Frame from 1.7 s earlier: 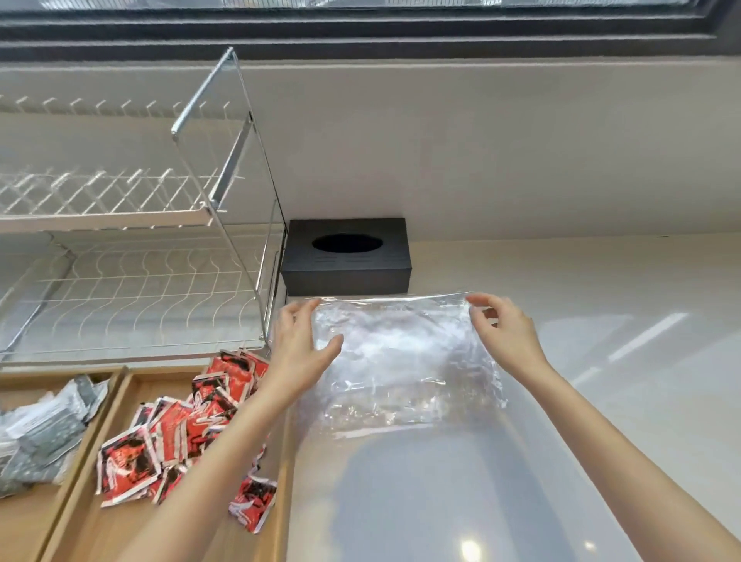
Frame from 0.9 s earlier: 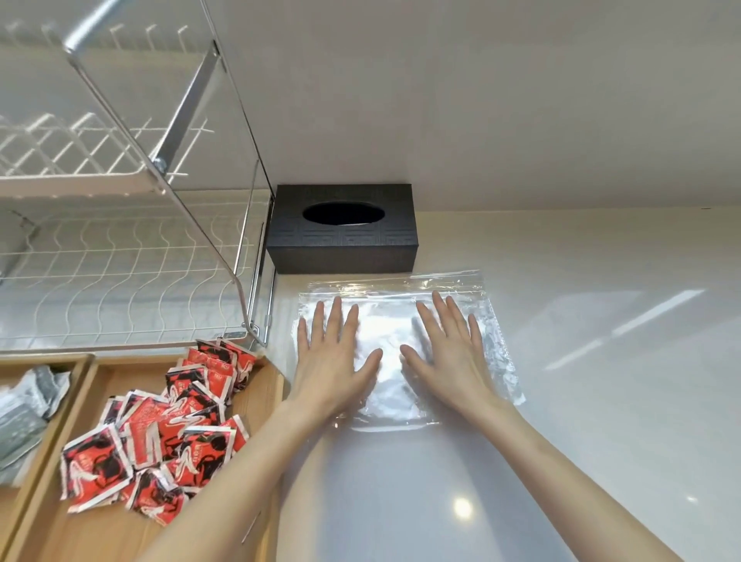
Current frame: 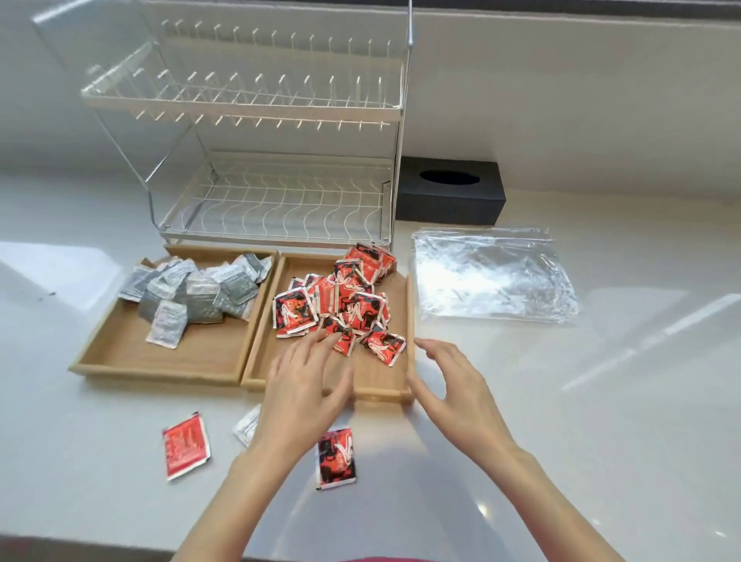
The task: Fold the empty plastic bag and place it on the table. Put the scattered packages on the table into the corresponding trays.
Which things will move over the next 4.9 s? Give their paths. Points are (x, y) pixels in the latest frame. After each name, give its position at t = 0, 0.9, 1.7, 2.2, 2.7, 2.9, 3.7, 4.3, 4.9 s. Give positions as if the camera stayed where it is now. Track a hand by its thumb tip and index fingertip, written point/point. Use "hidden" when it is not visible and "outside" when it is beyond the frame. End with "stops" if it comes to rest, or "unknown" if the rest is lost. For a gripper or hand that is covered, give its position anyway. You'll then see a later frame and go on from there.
red packet: (185, 446) (199, 436) (238, 376) (288, 337) (289, 345) stops
red and black packet: (336, 458) (335, 463) (311, 389) (333, 350) (341, 353) stops
white printed packet: (249, 426) (249, 426) (249, 426) (249, 426) (249, 426) (256, 424) (179, 383) (169, 330) (188, 334)
white printed packet: hidden (273, 453) (273, 453) (273, 453) (273, 453) (273, 452) (244, 389) (219, 338) (229, 337)
left hand: (347, 372)/(337, 338) (210, 442)/(199, 406) (229, 355)/(239, 355) (279, 342)/(296, 318) (243, 395)/(255, 383) (260, 428)/(268, 392) (204, 380)/(209, 368) (178, 334)/(185, 305) (226, 329)/(226, 292)
right hand: (400, 379)/(399, 344) (326, 449)/(334, 436) (322, 378)/(307, 379) (335, 348)/(341, 325) (273, 424)/(277, 401) (268, 449)/(284, 413) (248, 387)/(242, 376) (222, 330)/(223, 306) (268, 344)/(272, 297)

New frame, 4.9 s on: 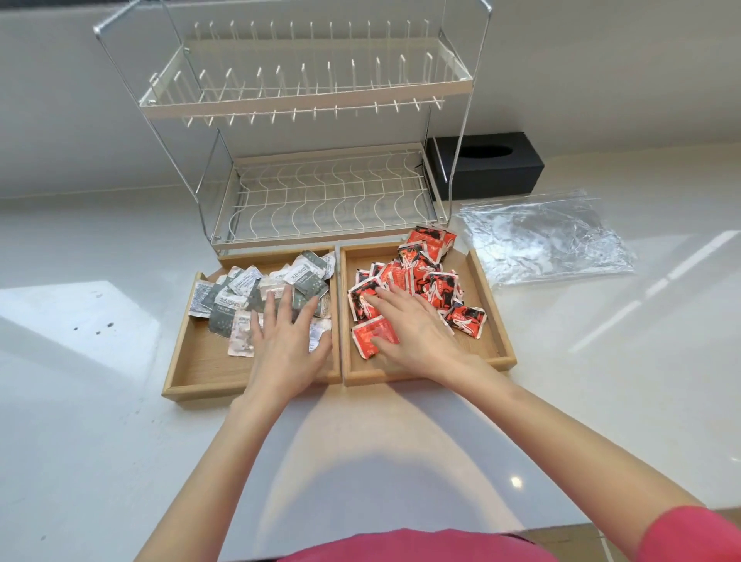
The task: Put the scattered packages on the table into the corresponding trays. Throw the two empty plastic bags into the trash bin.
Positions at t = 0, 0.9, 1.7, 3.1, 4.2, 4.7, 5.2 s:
clear plastic bags: (546, 239) (546, 239) (523, 246) (600, 301) outside outside outside
left hand: (325, 324)/(313, 288) (579, 300)/(546, 271) (564, 259)/(568, 257) (597, 307)/(586, 301) outside outside outside
right hand: (372, 332)/(363, 286) (611, 296)/(598, 256) (542, 220)/(536, 189) (669, 265)/(646, 269) outside outside outside

